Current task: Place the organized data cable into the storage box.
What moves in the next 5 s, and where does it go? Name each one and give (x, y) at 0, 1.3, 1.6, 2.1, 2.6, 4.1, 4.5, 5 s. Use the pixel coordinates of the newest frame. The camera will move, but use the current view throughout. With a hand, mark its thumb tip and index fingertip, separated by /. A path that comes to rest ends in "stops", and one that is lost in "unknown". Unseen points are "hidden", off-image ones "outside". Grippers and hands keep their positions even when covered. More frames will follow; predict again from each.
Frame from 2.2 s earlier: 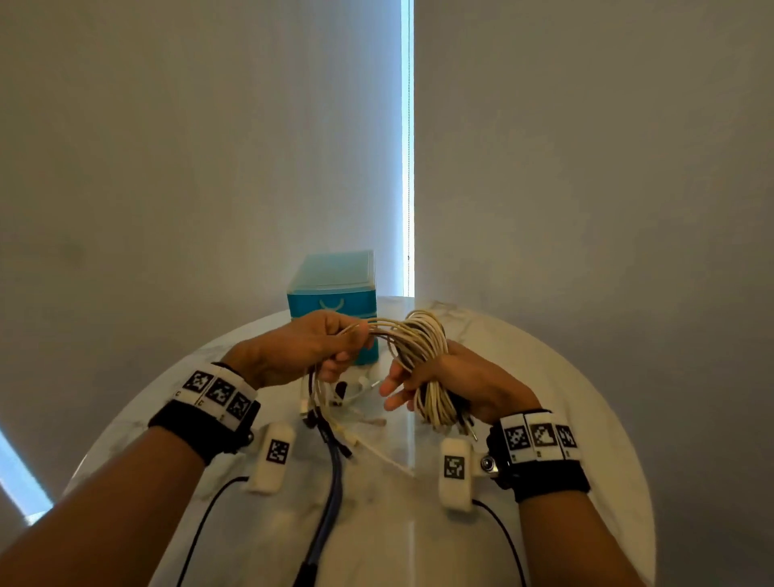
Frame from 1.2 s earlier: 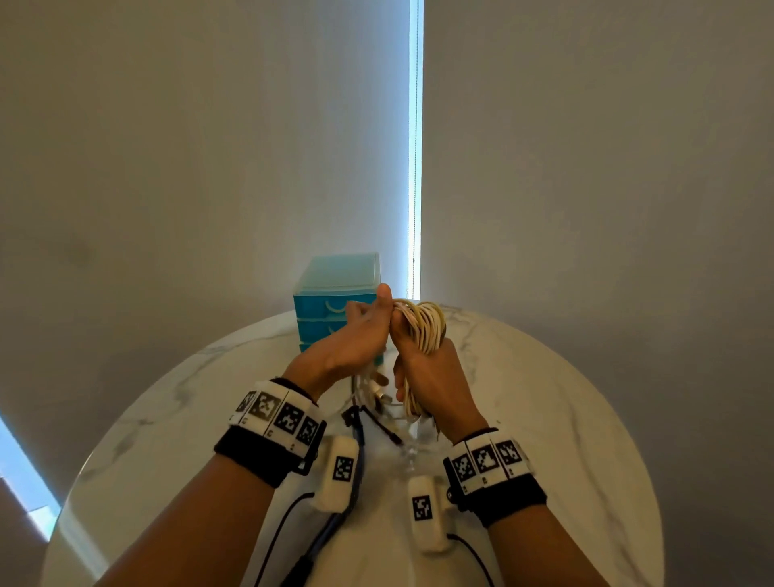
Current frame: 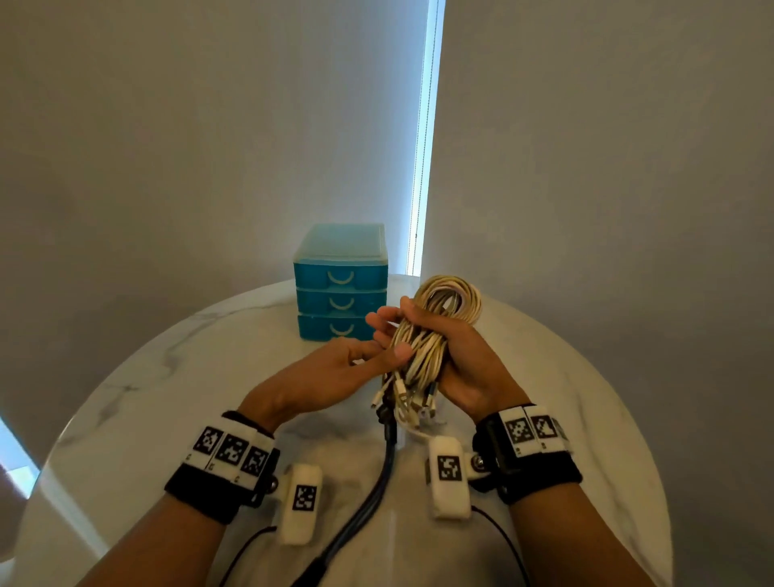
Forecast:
bundle of coiled data cables: (429, 336) (441, 326) (454, 325) (427, 329) (362, 367) (408, 357) (406, 359) (409, 349)
left hand: (403, 346)/(413, 368) (400, 335)/(402, 337) (405, 332)/(418, 336) (387, 359)/(388, 395) (350, 374)/(343, 390) (371, 353)/(388, 345) (360, 316)/(370, 299) (355, 301)/(357, 286)
right hand: (406, 307)/(384, 314) (430, 288)/(414, 304) (442, 294)/(435, 311) (394, 308)/(411, 317) (343, 432)/(351, 358) (396, 377)/(414, 371) (360, 356)/(364, 358) (381, 317)/(377, 328)

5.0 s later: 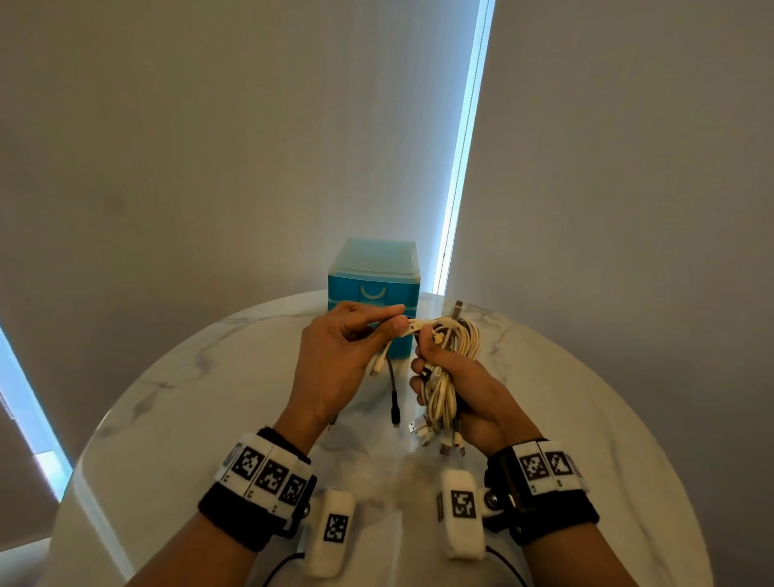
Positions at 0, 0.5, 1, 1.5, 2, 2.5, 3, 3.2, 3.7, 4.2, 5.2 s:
bundle of coiled data cables: (443, 369) (449, 358) (460, 364) (485, 364) (453, 377) (458, 380) (455, 384) (461, 385) (483, 384) (558, 323) (423, 315)
teal three-drawer storage box: (374, 294) (374, 294) (374, 294) (374, 294) (374, 294) (405, 306) (425, 296) (440, 295) (406, 288) (384, 291) (373, 291)
teal drawer with white handle: (374, 292) (374, 292) (374, 292) (374, 292) (382, 292) (417, 308) (433, 331) (445, 332) (425, 338) (433, 344) (452, 366)
left hand: (393, 317)/(395, 302) (397, 326)/(398, 298) (451, 354)/(445, 318) (410, 263)/(401, 265) (372, 327)/(374, 286) (419, 329)/(416, 316) (451, 367)/(443, 353) (459, 346)/(446, 349) (383, 301)/(370, 304) (383, 314)/(378, 324) (387, 317)/(388, 315)
right hand: (416, 335)/(410, 345) (428, 320)/(416, 329) (408, 370)/(411, 341) (466, 329)/(460, 343) (450, 350)/(423, 352) (452, 351)/(432, 349) (465, 348)/(432, 341) (469, 344)/(435, 340) (481, 344)/(454, 334) (520, 311)/(529, 322) (430, 329)/(444, 305)

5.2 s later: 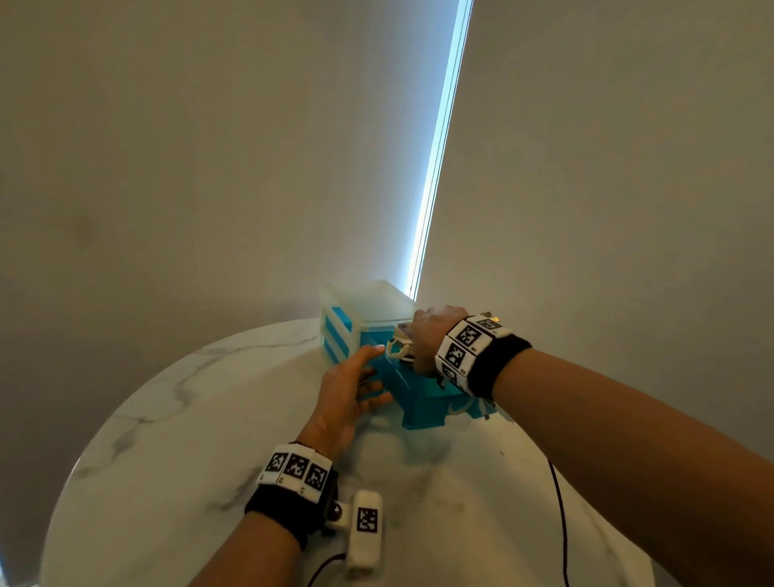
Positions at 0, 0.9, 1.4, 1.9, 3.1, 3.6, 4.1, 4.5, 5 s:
bundle of coiled data cables: (409, 346) (423, 360) (423, 364) (420, 362) (414, 361) (410, 362) (397, 359) (403, 358) (399, 363)
teal three-drawer storage box: (365, 324) (363, 329) (369, 325) (377, 324) (392, 319) (388, 319) stops
teal drawer with white handle: (433, 392) (440, 395) (427, 401) (429, 399) (412, 392) (411, 393) (396, 392) (407, 391) (403, 401)
left hand: (380, 348)/(377, 346) (377, 341)/(376, 349) (379, 334)/(381, 344) (396, 338)/(400, 347) (406, 332)/(389, 349) (389, 345)/(391, 341) (388, 336)/(396, 342) (390, 335)/(388, 344) (394, 349)/(391, 357)
right hand: (416, 358)/(427, 337) (392, 359)/(411, 353) (389, 361)/(414, 367) (412, 351)/(423, 347) (423, 333)/(433, 329) (395, 329)/(432, 327) (400, 331)/(410, 330) (401, 337)/(416, 316) (404, 331)/(422, 316)

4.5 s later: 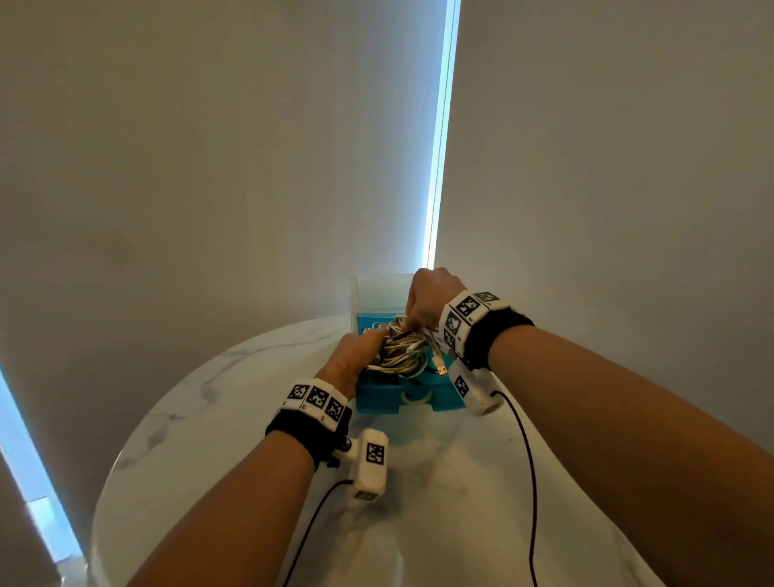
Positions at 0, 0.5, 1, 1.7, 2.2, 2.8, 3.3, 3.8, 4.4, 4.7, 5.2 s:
bundle of coiled data cables: (404, 350) (401, 355) (395, 351) (394, 343) (393, 337) (396, 330) (395, 328) (400, 326) (387, 337) (381, 349) (383, 342)
teal drawer with white handle: (408, 381) (405, 391) (409, 377) (406, 372) (410, 371) (410, 359) (407, 354) (414, 352) (396, 367) (386, 384) (389, 364)
left hand: (389, 329)/(390, 337) (395, 342)/(392, 349) (386, 327)/(392, 339) (385, 326)/(345, 312) (383, 321)/(354, 295) (390, 307)/(376, 304) (386, 316)/(357, 298) (386, 312)/(351, 293) (375, 316)/(347, 298) (371, 329)/(346, 303) (365, 334)/(342, 304)
right hand: (400, 330)/(415, 309) (405, 323)/(422, 308) (390, 344)/(401, 330) (390, 338)/(415, 320) (386, 366)/(411, 319) (403, 364)/(410, 312) (402, 361)/(410, 315) (417, 351)/(414, 307) (401, 349)/(396, 318) (402, 394)/(390, 327) (404, 365)/(399, 326)

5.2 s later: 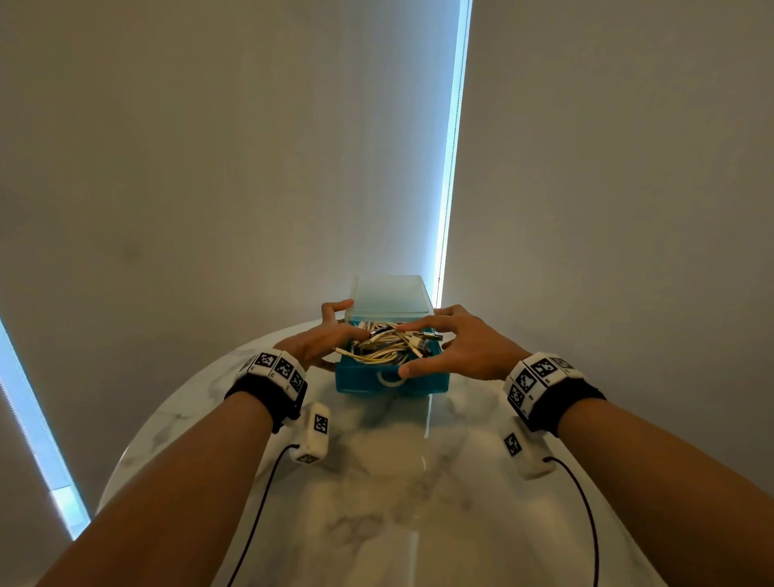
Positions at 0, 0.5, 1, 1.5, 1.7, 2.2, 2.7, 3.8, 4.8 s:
bundle of coiled data cables: (387, 345) (385, 339) (376, 338) (374, 340) (372, 341) (376, 347) (374, 337) (375, 331) (380, 323)
teal drawer with white handle: (391, 369) (388, 362) (384, 363) (381, 363) (382, 364) (381, 372) (383, 361) (382, 351) (387, 341)
left hand: (369, 336)/(347, 305) (371, 326)/(351, 304) (360, 336)/(354, 306) (362, 325)/(354, 303) (354, 335)/(355, 306) (357, 332)/(353, 305) (362, 322)/(355, 301) (371, 312)/(356, 300) (377, 322)/(358, 301)
right hand: (406, 371)/(404, 328) (401, 362)/(410, 340) (388, 360)/(411, 344) (383, 356)/(377, 324) (382, 359)/(376, 328) (383, 366)/(378, 332) (383, 356)/(377, 325) (386, 349)/(389, 331) (396, 338)/(410, 333)

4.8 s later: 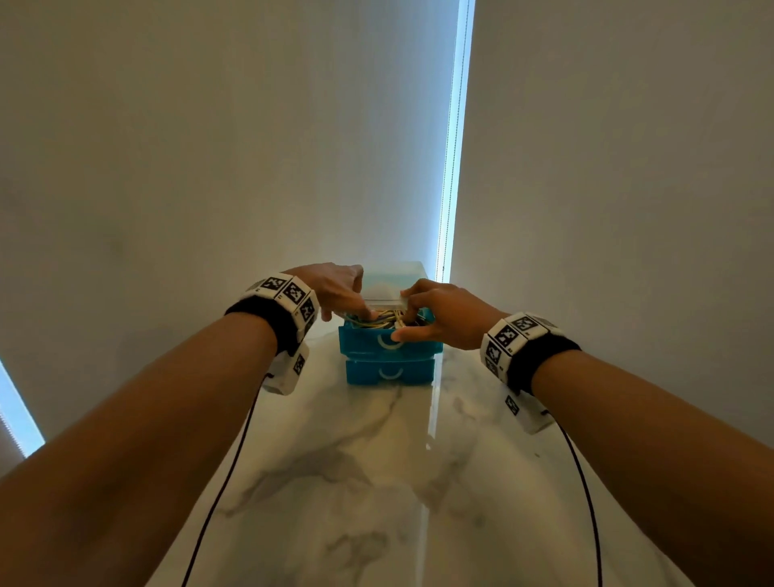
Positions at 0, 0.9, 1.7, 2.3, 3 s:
teal drawer with white handle: (389, 338) (388, 334) (388, 335) (389, 323) (394, 312)
left hand: (377, 318)/(357, 296) (360, 321)/(358, 293) (355, 318)/(355, 292) (387, 308)/(356, 301) (381, 318)/(356, 291)
right hand: (399, 336)/(414, 329) (405, 341)/(372, 305) (398, 336)/(367, 319) (397, 333)/(400, 298) (416, 365)/(418, 371)

